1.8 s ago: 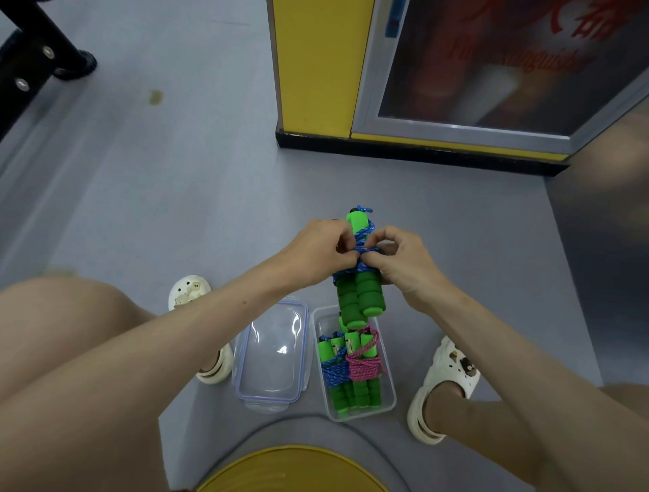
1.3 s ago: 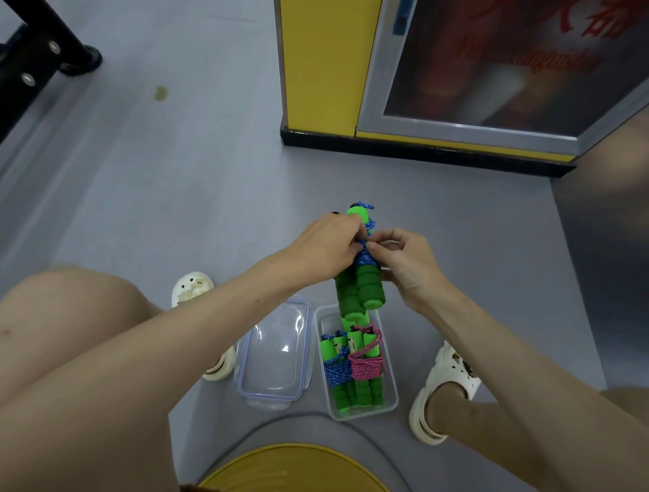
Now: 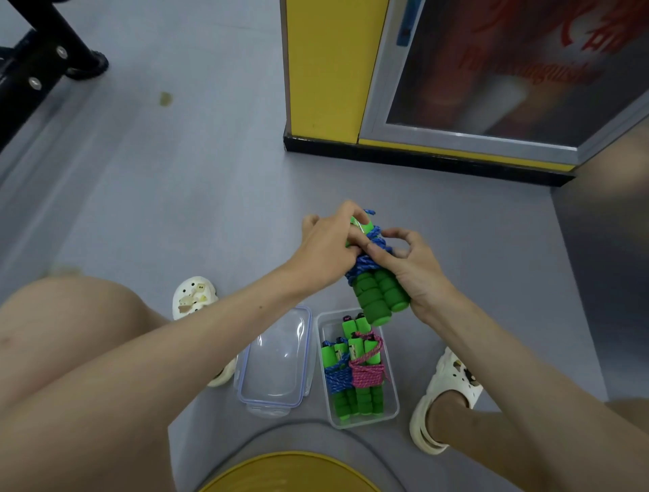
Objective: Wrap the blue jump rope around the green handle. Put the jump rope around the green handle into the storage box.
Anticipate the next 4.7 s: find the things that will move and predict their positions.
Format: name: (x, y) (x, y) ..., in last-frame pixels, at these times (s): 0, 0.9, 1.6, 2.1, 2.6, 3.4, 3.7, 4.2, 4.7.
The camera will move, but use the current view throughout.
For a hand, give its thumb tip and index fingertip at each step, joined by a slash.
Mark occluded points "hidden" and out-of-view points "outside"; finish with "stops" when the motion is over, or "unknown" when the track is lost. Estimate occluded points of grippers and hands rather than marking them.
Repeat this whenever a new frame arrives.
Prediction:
blue jump rope with green handles: (369, 264) (368, 294) (365, 286) (364, 291) (363, 298) (364, 297) (387, 324) (364, 385) (345, 332)
left hand: (353, 244)/(364, 221) (354, 276)/(351, 285) (356, 269)/(359, 269) (354, 261)/(355, 259) (357, 269)/(363, 270) (328, 263)/(358, 230) (334, 270)/(322, 258) (352, 340)/(334, 323) (345, 324)/(333, 312)
right hand: (365, 244)/(380, 233) (363, 290)/(367, 248) (343, 291)/(353, 271) (344, 289)/(363, 279) (343, 299)/(363, 293) (347, 299)/(359, 295) (378, 308)/(382, 314) (361, 377)/(364, 370) (350, 357)/(361, 343)

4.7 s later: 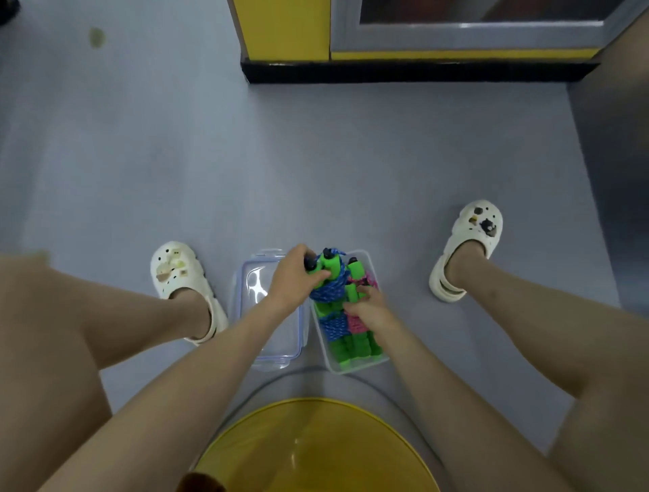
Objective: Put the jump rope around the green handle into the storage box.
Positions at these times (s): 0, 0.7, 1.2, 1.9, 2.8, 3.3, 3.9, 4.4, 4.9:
blue jump rope with green handles: (330, 282) (329, 297) (329, 297) (322, 302) (323, 305) (323, 309) (323, 309) (327, 301) (324, 300)
pink jump rope with green handles: (358, 323) (358, 323) (358, 323) (353, 336) (369, 335) (362, 332) (363, 339) (355, 336) (346, 330)
left hand: (329, 274)/(314, 262) (334, 352)/(335, 317) (342, 342)/(345, 297) (321, 332)/(333, 307) (316, 341)/(337, 314) (367, 310)/(371, 320) (364, 338)/(345, 293) (332, 336)/(334, 301) (335, 338)/(335, 292)
right hand: (341, 307)/(353, 290) (338, 314)/(347, 297) (365, 311)/(384, 291) (341, 322)/(352, 290) (368, 326)/(374, 302) (360, 347)/(364, 312) (369, 347)/(378, 335) (349, 356)/(359, 297) (331, 350)/(347, 295)

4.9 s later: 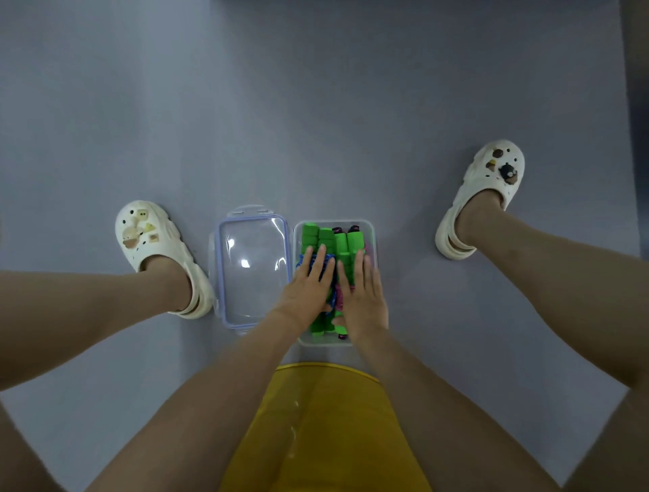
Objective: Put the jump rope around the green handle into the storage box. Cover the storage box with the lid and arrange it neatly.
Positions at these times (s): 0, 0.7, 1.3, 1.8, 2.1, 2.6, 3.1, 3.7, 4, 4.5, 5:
blue jump rope with green handles: (317, 264) (310, 247) stops
pink jump rope with green handles: (343, 295) (346, 294) (347, 275) (345, 275) (345, 276) (348, 274) stops
clear lid with blue rim: (253, 270) (253, 270) (256, 270) (250, 273) (263, 274) (306, 312) (327, 283) (336, 267) stops
clear plastic storage box: (335, 283) (335, 283) (335, 283) (335, 283) (335, 283) (335, 283) (335, 283) (335, 283) (335, 283) (337, 263) (335, 266)
left hand: (331, 302)/(329, 252) (301, 276)/(287, 265) (241, 263)/(246, 262) (213, 272)/(211, 268) (243, 263)/(236, 246) (362, 303)/(347, 257) (288, 221)/(288, 226) (299, 220)/(298, 208) (299, 206)/(297, 201) (298, 207)/(296, 202) (300, 210)/(308, 184)
right hand: (327, 315)/(343, 256) (324, 300)/(367, 251) (332, 259)/(380, 239) (345, 262)/(380, 246) (338, 268)/(344, 267) (328, 241)/(319, 247) (364, 227)/(357, 232) (370, 220)/(366, 207) (373, 203)/(368, 196) (373, 198)/(373, 199) (367, 201)/(361, 199)

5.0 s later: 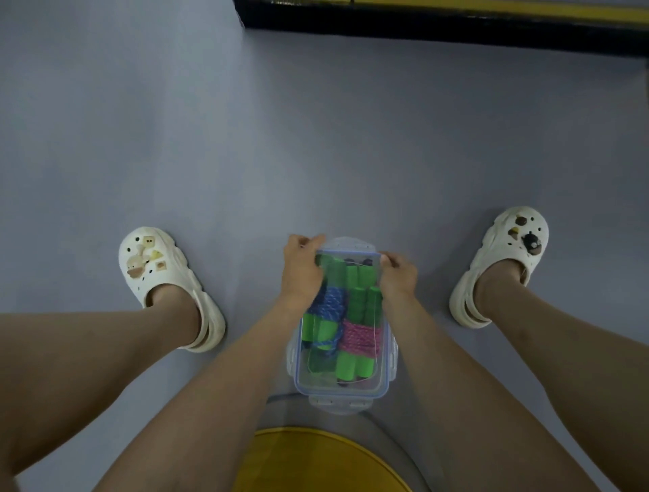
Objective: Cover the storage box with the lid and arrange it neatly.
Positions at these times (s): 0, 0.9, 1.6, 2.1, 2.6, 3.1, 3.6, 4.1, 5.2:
clear lid with blue rim: (342, 325) (344, 328) (341, 322) (322, 306) (323, 297) stops
clear plastic storage box: (342, 326) (344, 329) (341, 323) (322, 309) (323, 299) stops
left hand: (310, 261)/(321, 235) (364, 253)/(359, 254) (345, 243)/(339, 245) (255, 261)/(260, 262) (268, 253)/(271, 248) (273, 247)/(275, 246) (270, 242)/(277, 242) (294, 243)/(293, 242) (363, 249)/(362, 251)
right hand: (382, 258)/(375, 254) (379, 260)/(373, 256) (382, 257)/(402, 256) (374, 281)/(382, 277) (384, 261)/(390, 259) (385, 260)/(385, 260) (387, 261)/(386, 264) (384, 260)/(381, 263) (380, 259)/(381, 266)

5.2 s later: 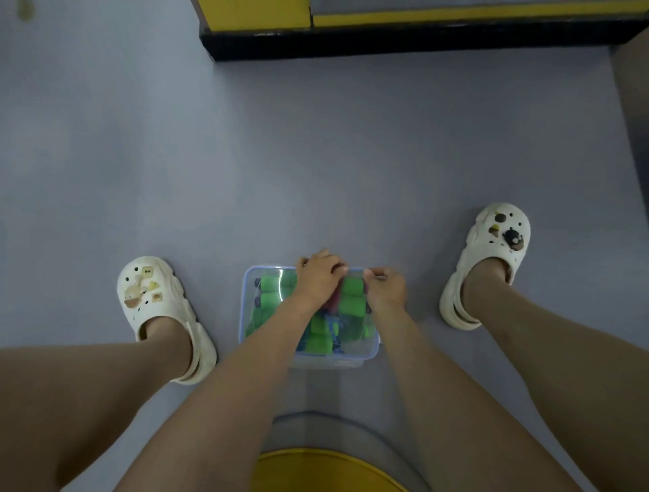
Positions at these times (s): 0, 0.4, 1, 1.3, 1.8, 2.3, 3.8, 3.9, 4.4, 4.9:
clear lid with blue rim: (310, 313) (316, 313) (315, 311) (316, 318) (319, 318) (319, 319) (314, 328) stops
clear plastic storage box: (310, 317) (316, 316) (315, 314) (316, 321) (320, 321) (319, 322) (314, 332) stops
left hand: (344, 262)/(345, 264) (293, 263)/(279, 262) (273, 270)/(264, 280) (263, 304)/(259, 326) (298, 266)/(296, 265) (308, 246)/(312, 245) (281, 265)/(290, 258) (280, 267)/(291, 259) (303, 265)/(305, 263) (313, 256)/(310, 265)
right hand: (363, 270)/(364, 277) (362, 271)/(363, 278) (379, 261)/(380, 276) (361, 280)/(364, 283) (367, 278)/(372, 277) (363, 277)/(369, 279) (352, 267)/(353, 268) stops

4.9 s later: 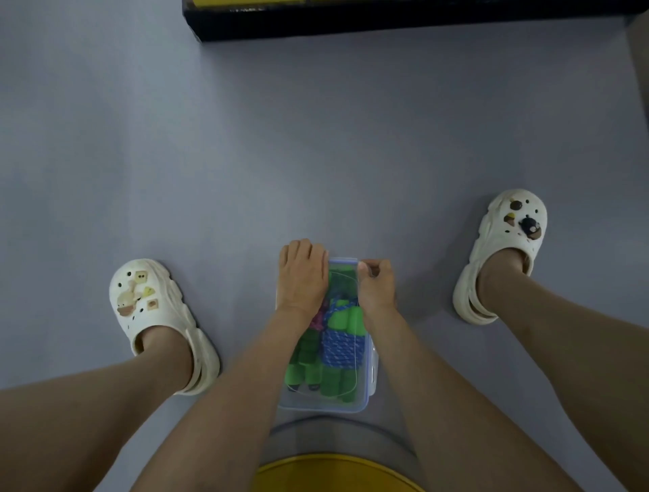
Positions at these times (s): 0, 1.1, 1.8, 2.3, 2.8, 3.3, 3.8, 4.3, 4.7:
clear lid with blue rim: (327, 334) (326, 333) (320, 324) (315, 324) (316, 323) (316, 325) (315, 325) (315, 322) (314, 327)
clear plastic storage box: (327, 337) (326, 336) (320, 327) (315, 326) stops
left hand: (320, 253)/(317, 262) (324, 245)/(310, 262) (234, 276)/(237, 297) (250, 296)/(244, 324) (282, 258)/(261, 266) (280, 266)/(268, 264) (280, 265)/(268, 264) (289, 264)/(267, 258) (292, 264)/(270, 254)
right hand: (360, 264)/(362, 268) (361, 263)/(363, 267) (385, 268)/(367, 284) (378, 290)/(370, 301) (360, 274)/(376, 293) (364, 273)/(380, 293) (362, 274)/(365, 295) (340, 289)/(351, 280) (343, 291)/(349, 292)

